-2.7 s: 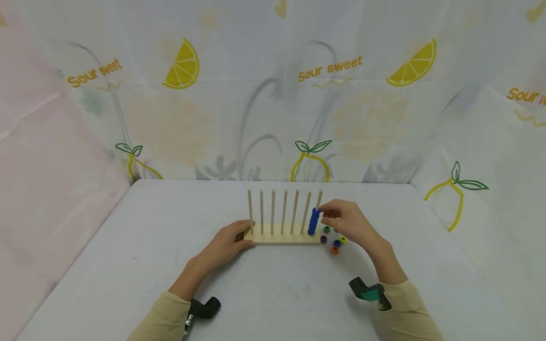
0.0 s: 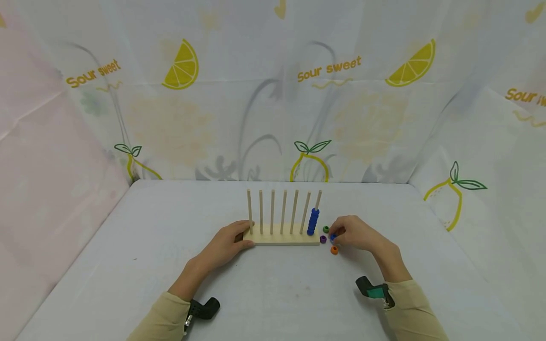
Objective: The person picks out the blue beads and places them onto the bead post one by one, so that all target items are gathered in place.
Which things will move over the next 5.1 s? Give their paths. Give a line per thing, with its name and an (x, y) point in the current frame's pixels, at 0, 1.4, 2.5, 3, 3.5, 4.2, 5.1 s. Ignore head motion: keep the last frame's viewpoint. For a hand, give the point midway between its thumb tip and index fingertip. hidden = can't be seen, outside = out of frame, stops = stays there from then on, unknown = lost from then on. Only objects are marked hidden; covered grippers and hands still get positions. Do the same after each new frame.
blue bead: (333, 238) (334, 212) (332, 196) (330, 188) (323, 188) (320, 190) (318, 196)
right hand: (327, 240) (328, 214) (326, 197) (323, 189) (317, 190) (312, 191) (311, 198)

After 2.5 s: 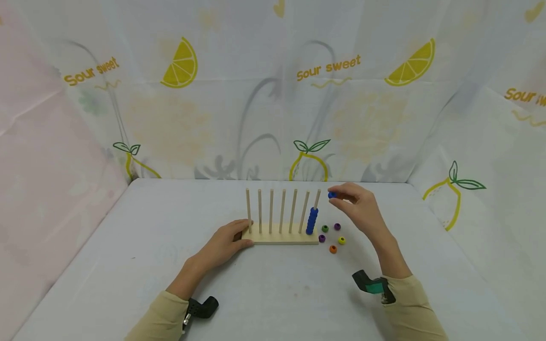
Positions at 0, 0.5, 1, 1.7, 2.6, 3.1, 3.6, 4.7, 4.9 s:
blue bead: (331, 195) (329, 187) (322, 188) (319, 190) (317, 195) (315, 199) (315, 203) stops
right hand: (325, 196) (322, 188) (316, 189) (311, 190) (310, 197) (309, 202) (308, 205) stops

